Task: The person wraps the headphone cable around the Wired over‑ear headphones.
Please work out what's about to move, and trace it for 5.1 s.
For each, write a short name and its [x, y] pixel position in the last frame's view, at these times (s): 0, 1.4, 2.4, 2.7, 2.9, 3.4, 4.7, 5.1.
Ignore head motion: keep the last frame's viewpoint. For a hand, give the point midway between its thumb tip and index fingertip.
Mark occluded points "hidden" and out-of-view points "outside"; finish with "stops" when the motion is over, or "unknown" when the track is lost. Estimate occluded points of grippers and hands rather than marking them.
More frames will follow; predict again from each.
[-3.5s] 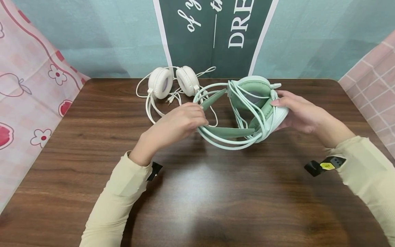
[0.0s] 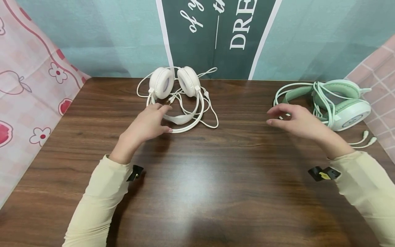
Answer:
left hand: [173, 118] [183, 125] [183, 125] [181, 127] [180, 128] [186, 125] [167, 123] [161, 124]
right hand: [274, 118] [251, 144] [253, 145] [254, 145] [254, 145] [256, 145] [260, 146] [262, 146]

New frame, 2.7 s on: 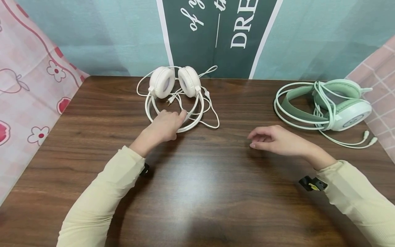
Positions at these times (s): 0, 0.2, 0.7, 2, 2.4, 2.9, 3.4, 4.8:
white wired headphones: [175, 98] [175, 99] [176, 99] [172, 100] [170, 100] [167, 99] [177, 105] [177, 104]
left hand: [181, 126] [180, 128] [186, 125] [168, 123] [161, 124] [154, 127] [152, 129] [147, 132]
right hand: [255, 145] [255, 145] [257, 145] [261, 146] [262, 146] [265, 145] [267, 145] [268, 144]

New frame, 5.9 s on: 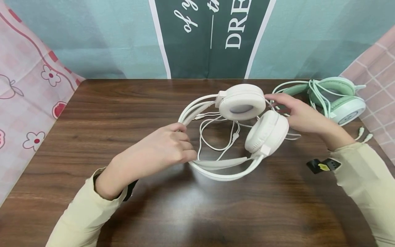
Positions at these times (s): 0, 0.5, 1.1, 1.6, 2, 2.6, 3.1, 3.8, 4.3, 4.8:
white wired headphones: [235, 130] [231, 134] [220, 139] [220, 133] [221, 135] [224, 147] [198, 130] [167, 106] [158, 99] hidden
left hand: [190, 152] [179, 158] [171, 164] [172, 157] [172, 159] [172, 170] [149, 160] [121, 140] [112, 136] unknown
right hand: [273, 110] [278, 110] [278, 117] [264, 134] [267, 134] [279, 115] [309, 102] [334, 101] [323, 108] unknown

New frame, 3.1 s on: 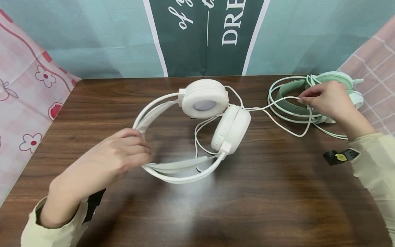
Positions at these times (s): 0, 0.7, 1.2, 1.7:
white wired headphones: [195, 129] [163, 106] [154, 98] hidden
left hand: [145, 161] [117, 142] [109, 136] unknown
right hand: [306, 99] [332, 97] [320, 104] unknown

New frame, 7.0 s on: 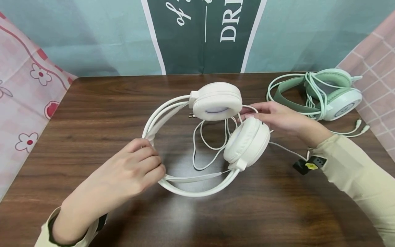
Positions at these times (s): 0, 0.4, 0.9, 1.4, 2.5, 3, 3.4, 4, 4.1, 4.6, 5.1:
white wired headphones: [209, 137] [207, 135] [208, 136] [215, 140] [221, 133] [209, 122] [212, 127] [190, 119] [184, 118] [163, 118] [154, 116]
left hand: [155, 172] [157, 167] [154, 169] [162, 168] [167, 161] [161, 152] [158, 157] [141, 151] [138, 150] [118, 152] [112, 150]
right hand: [250, 115] [250, 118] [251, 121] [251, 121] [256, 111] [264, 101] [258, 108] [287, 97] [292, 95] [310, 101] [329, 91]

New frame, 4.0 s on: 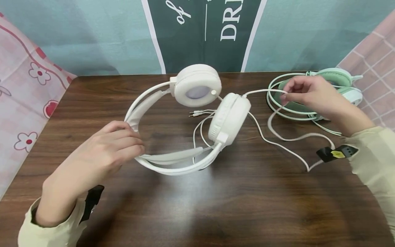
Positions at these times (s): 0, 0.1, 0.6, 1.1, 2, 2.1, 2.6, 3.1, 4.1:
white wired headphones: [190, 119] [185, 118] [164, 117] [154, 115] [190, 135] [192, 135] [195, 142] [184, 137] [192, 140]
left hand: [141, 151] [138, 150] [118, 152] [112, 150] [142, 162] [144, 161] [145, 168] [135, 166] [142, 168]
right hand: [288, 96] [293, 95] [310, 101] [330, 91] [306, 86] [302, 87] [292, 92] [292, 120] [262, 131]

